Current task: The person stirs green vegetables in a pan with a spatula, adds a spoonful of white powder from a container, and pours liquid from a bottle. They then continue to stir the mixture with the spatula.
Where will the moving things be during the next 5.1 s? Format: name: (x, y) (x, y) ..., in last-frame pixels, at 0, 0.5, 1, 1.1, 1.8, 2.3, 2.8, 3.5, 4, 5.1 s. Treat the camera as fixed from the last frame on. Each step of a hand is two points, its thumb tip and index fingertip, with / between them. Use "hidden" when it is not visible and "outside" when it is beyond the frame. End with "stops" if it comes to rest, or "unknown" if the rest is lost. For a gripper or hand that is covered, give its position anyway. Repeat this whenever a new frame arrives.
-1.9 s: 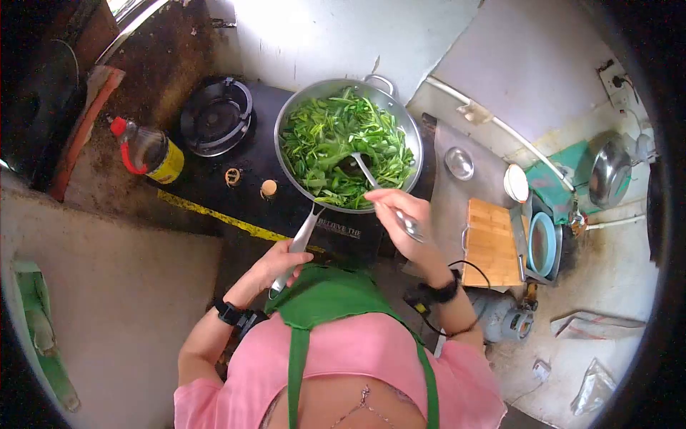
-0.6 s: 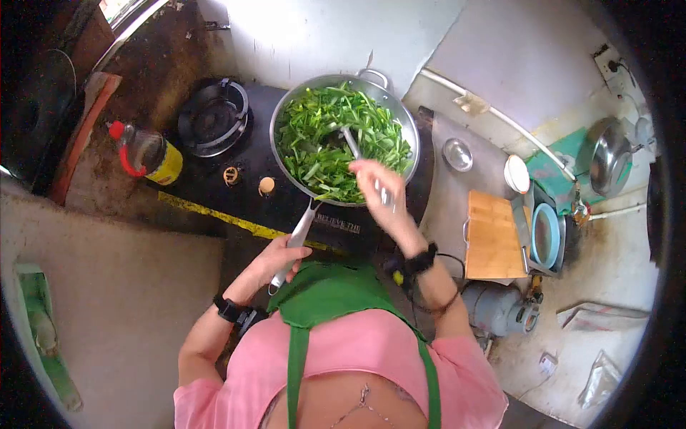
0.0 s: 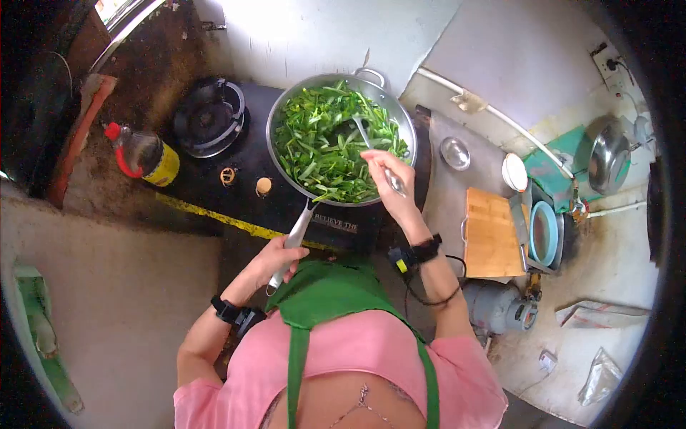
metal spatula: (370, 148) (397, 172) (343, 167) (369, 181) (343, 158) (372, 168) (355, 177) (413, 140) (387, 149) (357, 177)
right hand: (372, 163)/(370, 164) (417, 184)/(407, 183) (362, 179)/(352, 183) (385, 194)/(378, 194) (370, 167)/(360, 169) (410, 160)/(404, 171) (371, 193)/(364, 196) (426, 152)/(419, 150) (395, 167)/(393, 169) (365, 203)/(369, 204)

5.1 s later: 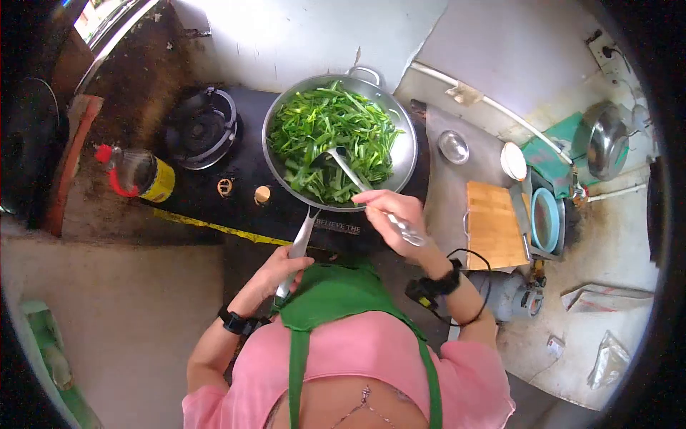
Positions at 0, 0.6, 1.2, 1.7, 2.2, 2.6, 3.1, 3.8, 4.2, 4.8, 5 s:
metal spatula: (360, 184) (353, 176) (333, 134) (359, 128) (374, 160) (395, 176) (378, 155) (387, 152) (388, 173) (370, 176) (381, 135)
right hand: (370, 211)/(374, 211) (361, 190)/(354, 189) (360, 139)/(351, 145) (368, 146)/(363, 145) (384, 185)/(388, 188) (418, 201)/(410, 197) (392, 171)/(384, 169) (396, 170)/(392, 170) (394, 189)/(390, 187) (376, 195)/(370, 196) (387, 145)/(382, 143)

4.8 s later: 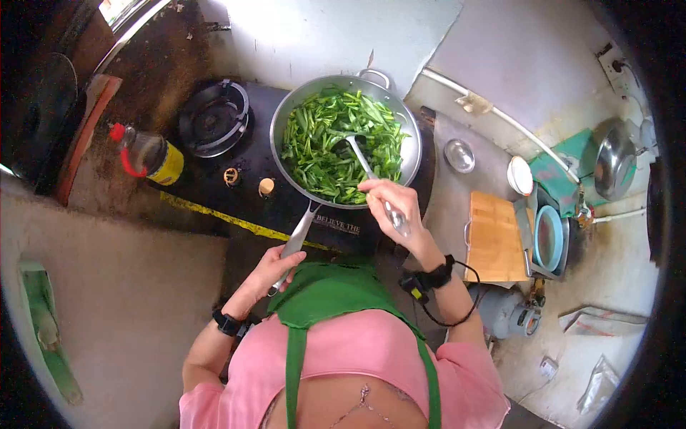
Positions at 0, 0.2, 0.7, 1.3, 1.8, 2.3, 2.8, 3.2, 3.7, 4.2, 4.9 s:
metal spatula: (369, 173) (382, 133) (390, 154) (426, 172) (348, 155) (371, 176) (371, 168) (390, 148) (389, 145) (384, 188) (365, 170)
right hand: (373, 192)/(367, 193) (388, 144)/(383, 142) (403, 160)/(395, 162) (462, 169)/(447, 175) (377, 167)/(364, 165) (386, 198)/(378, 195) (377, 190)/(371, 187) (397, 166)/(391, 163) (393, 162)/(389, 157) (388, 220)/(391, 221) (371, 191)/(367, 191)

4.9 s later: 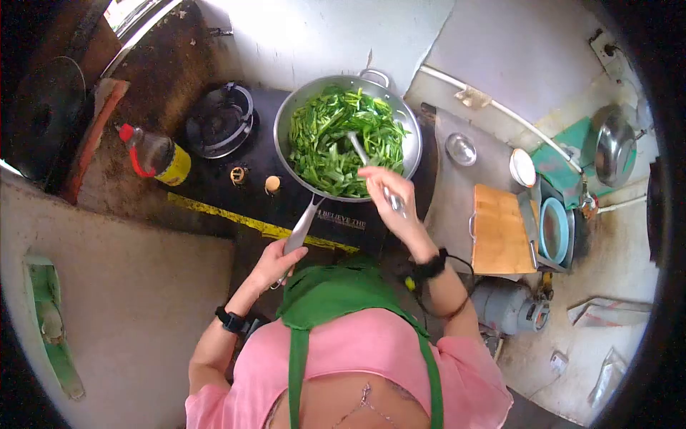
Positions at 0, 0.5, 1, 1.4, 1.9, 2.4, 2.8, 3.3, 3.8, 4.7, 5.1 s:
metal spatula: (367, 163) (394, 151) (374, 167) (369, 198) stops
clear container of white powder: (51, 320) (51, 320) (51, 320) (51, 320) (51, 320) (52, 326) (151, 248) (359, 169) (355, 182) (319, 205) (321, 200)
small white plastic spoon: hidden hidden hidden hidden hidden hidden hidden (367, 173) (375, 187) (355, 195) (356, 216)
left hand: (305, 252)/(301, 252) (305, 252)/(301, 252) (306, 251)/(301, 250) (277, 250)/(278, 246) (62, 344)/(62, 334) (52, 346)/(61, 328) (146, 294)/(153, 273) (345, 192)/(351, 204) (339, 212)/(339, 227) (300, 244)/(300, 245) (302, 240)/(302, 240)
right hand: (373, 181)/(369, 182) (405, 165)/(399, 167) (377, 186)/(378, 190) (392, 223)/(382, 210) (470, 142)/(457, 125) (456, 171)/(453, 158) (433, 171)/(429, 163) (369, 195)/(368, 168) (373, 195)/(371, 181) (368, 199)/(361, 191) (352, 227)/(350, 209)

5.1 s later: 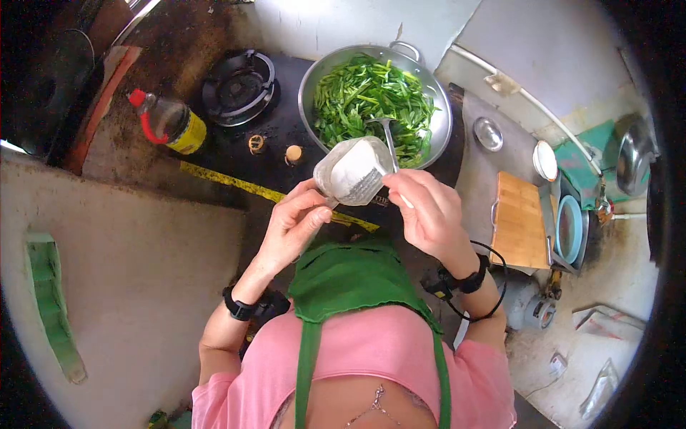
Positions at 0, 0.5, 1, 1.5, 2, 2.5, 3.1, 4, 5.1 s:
clear container of white powder: (353, 171) (352, 171) (350, 164) (362, 154) (361, 151) (337, 145) (302, 152) (329, 147) (340, 150)
small white plastic spoon: (394, 190) (396, 172) (372, 173) (380, 150) (384, 155) (400, 109) (410, 31) (428, 131) (363, 154)
left hand: (331, 213)/(330, 213) (331, 215)/(329, 209) (330, 198)/(330, 208) (342, 187)/(338, 200) (343, 184)/(340, 197) (316, 172)/(320, 190) (283, 182)/(294, 196) (305, 178)/(318, 175) (311, 177)/(318, 194)
right hand: (389, 201)/(391, 181) (412, 175)/(404, 169) (403, 158)/(386, 164) (420, 138)/(402, 141) (414, 139)/(398, 145) (447, 106)/(431, 105) (443, 34)/(433, 32) (447, 122)/(438, 125) (389, 134)/(375, 143)

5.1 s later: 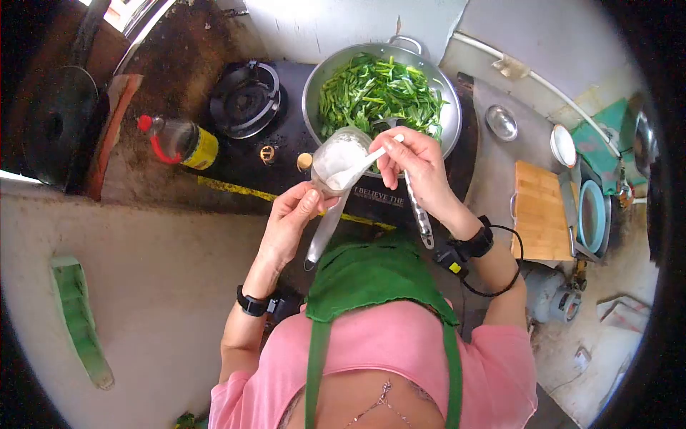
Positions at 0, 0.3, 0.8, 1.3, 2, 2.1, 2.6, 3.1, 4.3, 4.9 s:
metal spatula: (412, 193) (412, 193) (412, 193) (412, 193) (412, 193) (412, 193) (412, 193) (412, 193) (392, 149) (399, 120)
clear container of white powder: (342, 160) (337, 158) (269, 171) (283, 165) (306, 150) (309, 146) (328, 146) (320, 151) (82, 340) (77, 316)
small white plastic spoon: (363, 163) (373, 135) (375, 63) (407, 76) (412, 70) (406, 81) (399, 101) (351, 120) hidden hidden
left hand: (314, 190)/(323, 206) (314, 186)/(324, 198) (255, 205)/(268, 218) (266, 199)/(281, 205) (289, 186)/(304, 185) (293, 178)/(307, 183) (311, 175)/(320, 189) (306, 181)/(319, 191) (87, 355)/(92, 342) (170, 293)/(178, 282)
right hand: (387, 141)/(373, 151) (408, 115)/(394, 122) (416, 52)/(404, 54) (441, 68)/(430, 70) (429, 65)/(422, 65) (420, 84)/(413, 82) (410, 121)/(403, 111) (386, 112)/(374, 109) (404, 178)/(406, 170) (412, 143)/(409, 143)

